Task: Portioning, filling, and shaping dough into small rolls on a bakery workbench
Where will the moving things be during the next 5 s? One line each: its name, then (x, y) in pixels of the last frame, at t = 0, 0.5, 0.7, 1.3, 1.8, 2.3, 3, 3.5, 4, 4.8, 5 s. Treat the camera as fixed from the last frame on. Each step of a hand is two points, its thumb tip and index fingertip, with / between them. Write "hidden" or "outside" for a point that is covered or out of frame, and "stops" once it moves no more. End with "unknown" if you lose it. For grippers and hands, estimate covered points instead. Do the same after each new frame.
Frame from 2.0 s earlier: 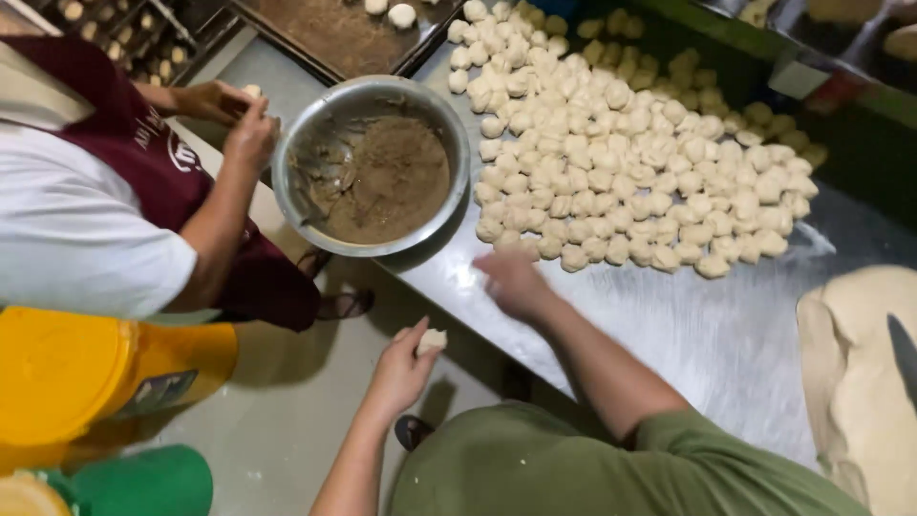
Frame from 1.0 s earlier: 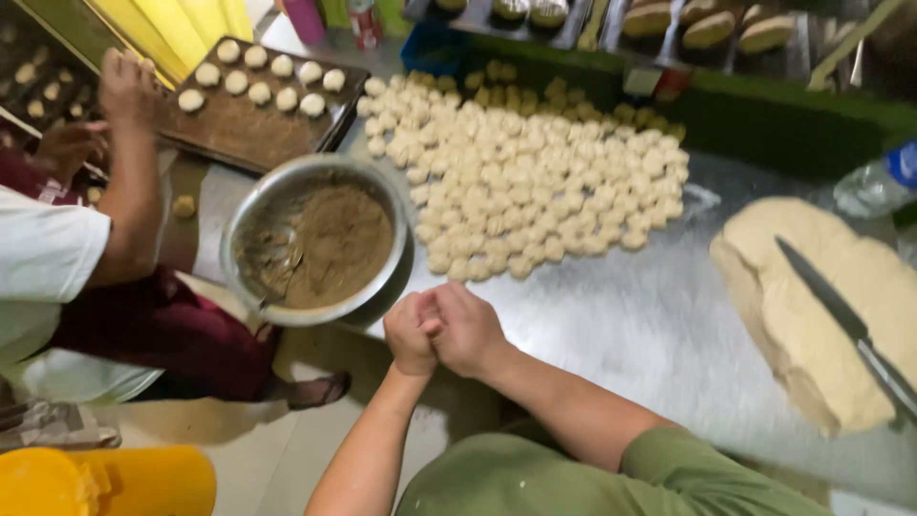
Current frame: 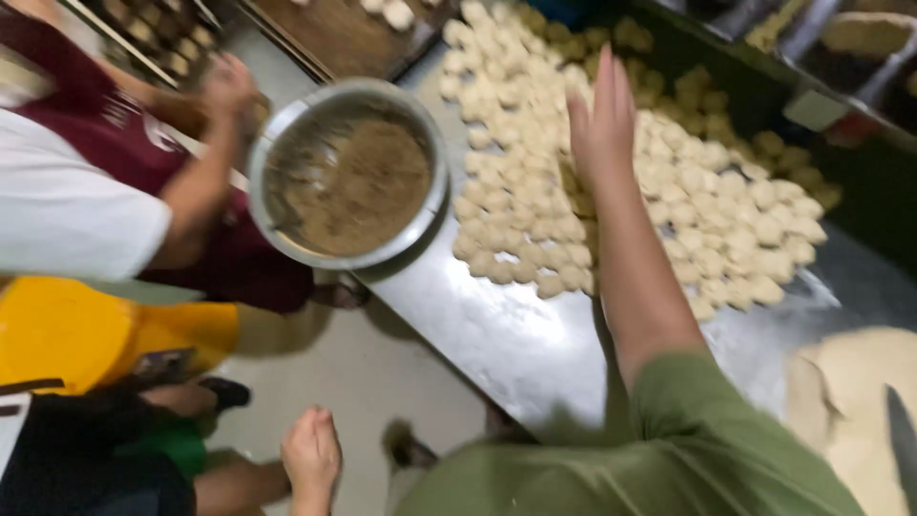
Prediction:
steel kitchen knife: (904, 444) (904, 444) (904, 444) (878, 470) outside (839, 489) outside outside (907, 476) stops
strip of dough: hidden hidden hidden hidden hidden hidden outside outside (727, 477) (652, 470) (627, 449)
left hand: (318, 413)/(325, 429) (372, 452)/(355, 476) (414, 485)/(412, 491) outside outside outside outside outside (791, 465)/(734, 404) (640, 496)/(641, 438) (619, 498)/(618, 433)
right hand: (567, 102)/(594, 70) (526, 500)/(520, 485) outside outside outside outside outside outside outside (639, 480)/(660, 433) (616, 446)/(653, 407)

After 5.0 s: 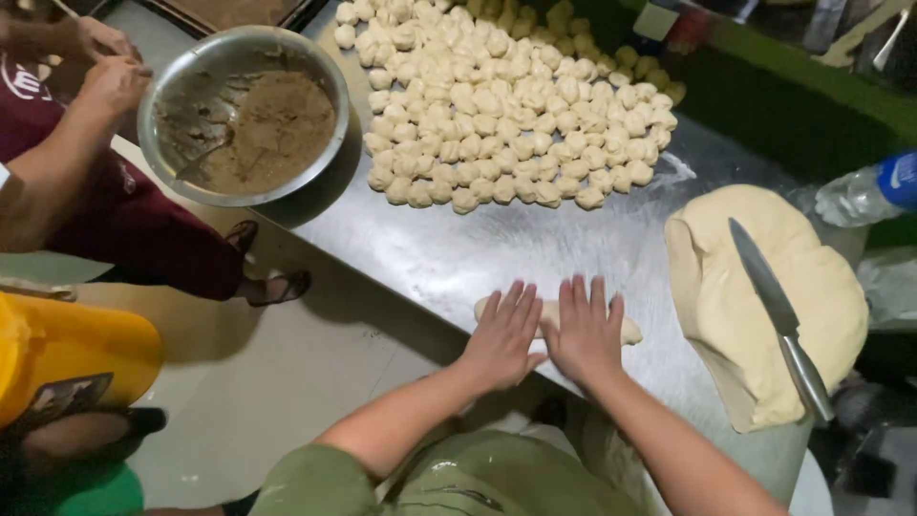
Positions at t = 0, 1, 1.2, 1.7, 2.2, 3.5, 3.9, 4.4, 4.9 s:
strip of dough: (550, 318) (547, 277) (554, 310) (563, 268) (556, 304) (334, 206) (340, 234) stops
left hand: (548, 354)/(539, 301) (546, 242)/(508, 197) (545, 322)/(517, 273) (527, 238)/(488, 199) (501, 309)/(485, 299) (363, 213)/(322, 218) (344, 249)/(321, 176) (369, 230)/(368, 238) (346, 236)/(315, 197)
right hand: (543, 323)/(568, 284) (534, 236)/(564, 195) (560, 324)/(581, 288) (596, 228)/(638, 193) (631, 321)/(634, 317) (386, 90)/(402, 48) (331, 228)/(334, 221) (344, 226)/(369, 245) (357, 160)/(360, 157)

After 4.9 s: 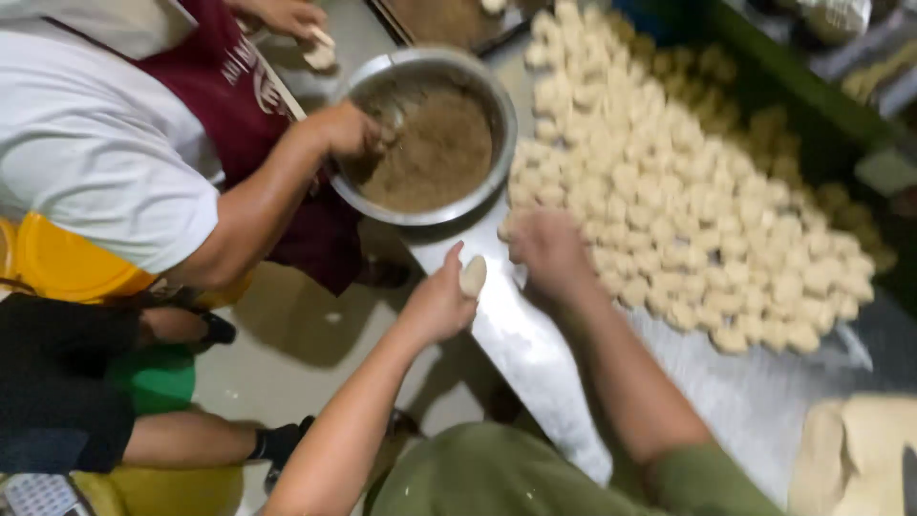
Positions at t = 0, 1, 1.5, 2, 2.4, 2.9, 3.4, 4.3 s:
strip of dough: (471, 277) (475, 254) (471, 246) (466, 238) (485, 251) (488, 244) (484, 258) (460, 258)
left hand: (481, 289)/(464, 236) (489, 273)/(466, 229) (505, 277)/(494, 281) (489, 253)/(463, 215) (492, 273)/(496, 251) (497, 250)/(472, 238) (489, 277)/(490, 230) (469, 271)/(458, 224)
right hand: (520, 217)/(522, 211) (527, 186)/(538, 179) (487, 250)/(493, 265) (552, 125)/(572, 90) (500, 258)/(487, 235) (523, 225)/(526, 211) (487, 264)/(483, 246) (522, 182)/(526, 174)

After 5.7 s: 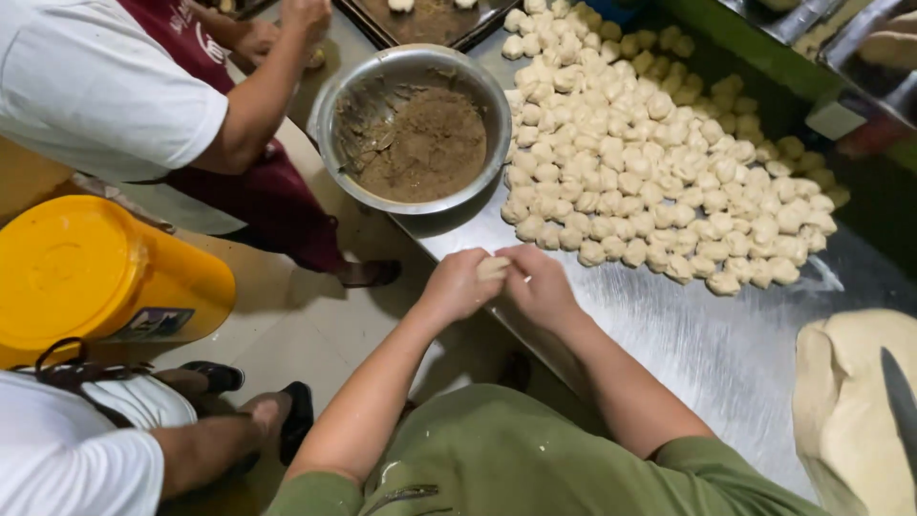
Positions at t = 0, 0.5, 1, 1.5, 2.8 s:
strip of dough: (491, 268) (487, 262) (398, 380) (371, 379) (437, 289)
left hand: (499, 286)/(488, 250) (474, 263)/(469, 261) (418, 366)/(396, 387) (401, 363)/(368, 388) (452, 281)/(435, 300)
right hand: (502, 264)/(491, 252) (516, 275)/(512, 285) (514, 83)/(512, 77) outside (500, 308)/(512, 305)

